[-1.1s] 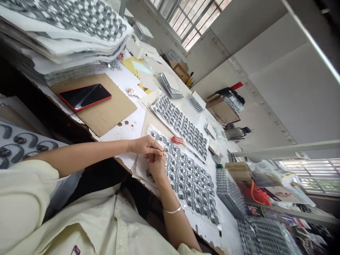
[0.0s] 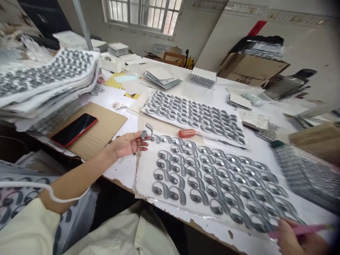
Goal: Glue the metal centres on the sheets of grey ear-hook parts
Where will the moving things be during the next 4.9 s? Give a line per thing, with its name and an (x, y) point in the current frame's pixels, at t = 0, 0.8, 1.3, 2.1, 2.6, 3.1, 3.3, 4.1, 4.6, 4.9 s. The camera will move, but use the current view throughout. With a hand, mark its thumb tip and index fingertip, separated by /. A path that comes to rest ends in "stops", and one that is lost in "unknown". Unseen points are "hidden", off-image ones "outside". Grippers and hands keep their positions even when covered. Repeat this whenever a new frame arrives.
grey ear-hook part: (147, 131) (143, 131) (163, 146) (166, 148) stops
pink tweezers: hidden hidden hidden (185, 143) (147, 106) (154, 127) (150, 145) (151, 166) stops
red glue bottle: (187, 133) (187, 133) (187, 133) (187, 133) (187, 134) (210, 124) (214, 122) (185, 144) (183, 145) (181, 145)
left hand: (143, 132)/(147, 137) (140, 131)/(144, 136) (164, 147)/(164, 146) (179, 145)/(184, 140) (152, 117)/(154, 115) (167, 135)/(165, 135) (162, 143)/(162, 143) (160, 151)/(159, 154) stops

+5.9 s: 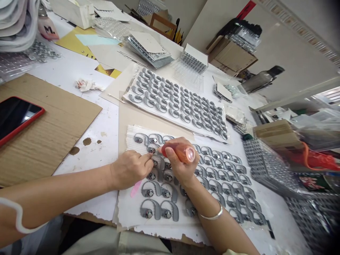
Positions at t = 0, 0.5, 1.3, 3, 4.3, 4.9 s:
grey ear-hook part: (152, 148) (152, 148) (152, 148) (152, 148) (152, 143) (146, 143)
pink tweezers: (137, 186) (137, 177) (133, 165) (149, 142) (147, 123) (142, 122)
red glue bottle: (178, 152) (189, 153) (300, 142) (292, 180) (286, 179) (279, 177)
left hand: (150, 161)/(148, 163) (147, 159)/(146, 163) (148, 161)/(149, 159) (153, 146)/(150, 147) (160, 135)/(153, 136) (161, 133)/(147, 136)
right hand: (166, 148)/(169, 145) (180, 148)/(181, 144) outside/(300, 133) (310, 188)/(300, 189) (314, 179)/(296, 185) (305, 181)/(287, 183)

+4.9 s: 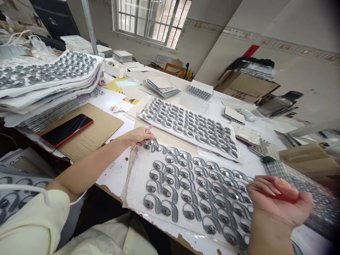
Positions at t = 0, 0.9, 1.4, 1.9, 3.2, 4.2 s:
grey ear-hook part: (151, 145) (117, 128) (101, 121) stops
pink tweezers: (149, 130) (146, 143) (144, 152) (136, 145) (139, 172) (134, 162)
red glue bottle: (283, 191) (286, 191) (287, 191) (286, 190) hidden (256, 181)

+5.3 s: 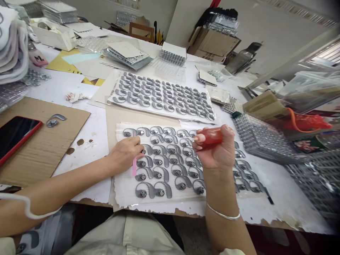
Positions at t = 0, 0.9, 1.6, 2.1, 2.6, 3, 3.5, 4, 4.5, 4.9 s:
pink tweezers: (134, 165) (114, 137) (122, 172) (126, 188) (128, 186) (128, 189) stops
red glue bottle: (212, 137) (200, 135) (194, 136) (168, 147) (161, 147) (158, 148) stops
left hand: (142, 152)/(141, 150) (127, 141)/(124, 143) (137, 157)/(143, 155) (137, 162)/(141, 160) (137, 161)/(140, 159) (137, 161)/(139, 160) stops
right hand: (224, 123)/(212, 131) (204, 125)/(198, 132) (196, 127)/(190, 132) (159, 145)/(163, 140) (153, 146)/(155, 142) (148, 146)/(151, 144) (147, 147)/(150, 143) (148, 147)/(150, 144) stops

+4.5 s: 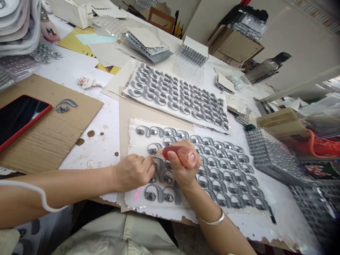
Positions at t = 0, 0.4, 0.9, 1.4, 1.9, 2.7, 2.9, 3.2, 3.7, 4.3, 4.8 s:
pink tweezers: (138, 192) (137, 193) (137, 190) (137, 190) (136, 187) (136, 174) (135, 173) (134, 165) (134, 156) (134, 155) (134, 153)
red glue bottle: (180, 155) (179, 154) (181, 153) (181, 154) (183, 155) (184, 160) (184, 161) (183, 163) (181, 163) stops
left hand: (150, 163)/(151, 164) (150, 163)/(151, 164) (151, 162)/(152, 162) (151, 162)/(152, 162) (148, 161)/(149, 163) (148, 159)/(149, 162) (148, 159)/(150, 161) (150, 158)/(151, 159) (149, 156)/(150, 156) stops
right hand: (168, 151)/(170, 150) (168, 150)/(169, 151) (172, 149)/(171, 151) (173, 148)/(171, 151) (173, 150)/(172, 152) (171, 154)/(175, 153) (172, 155)/(175, 153) (171, 156)/(174, 155) (169, 157)/(171, 156) (169, 156)/(171, 158) (169, 157)/(170, 155)

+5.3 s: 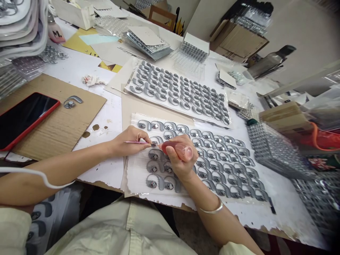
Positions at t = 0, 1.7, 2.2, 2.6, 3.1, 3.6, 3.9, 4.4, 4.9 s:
pink tweezers: (138, 143) (123, 148) (134, 162) (135, 167) (135, 159) (117, 135) (116, 137) (115, 138) (119, 140)
red glue bottle: (177, 151) (291, 153) (235, 167) (225, 170) (227, 166) (251, 184) (272, 195) (271, 195) (265, 192)
left hand: (151, 146)/(151, 147) (144, 151)/(140, 146) (153, 157)/(155, 153) (150, 162)/(154, 161) (150, 157)/(152, 154) (135, 130)/(135, 133) (134, 131)/(134, 135) (135, 132)/(135, 131) (137, 132)/(137, 130)
right hand: (167, 146)/(168, 145) outside/(285, 146) (234, 167)/(232, 149) (222, 165)/(219, 156) (236, 160)/(225, 157) (290, 190)/(251, 176) (317, 204)/(269, 185) (315, 204)/(266, 186) (303, 197)/(260, 185)

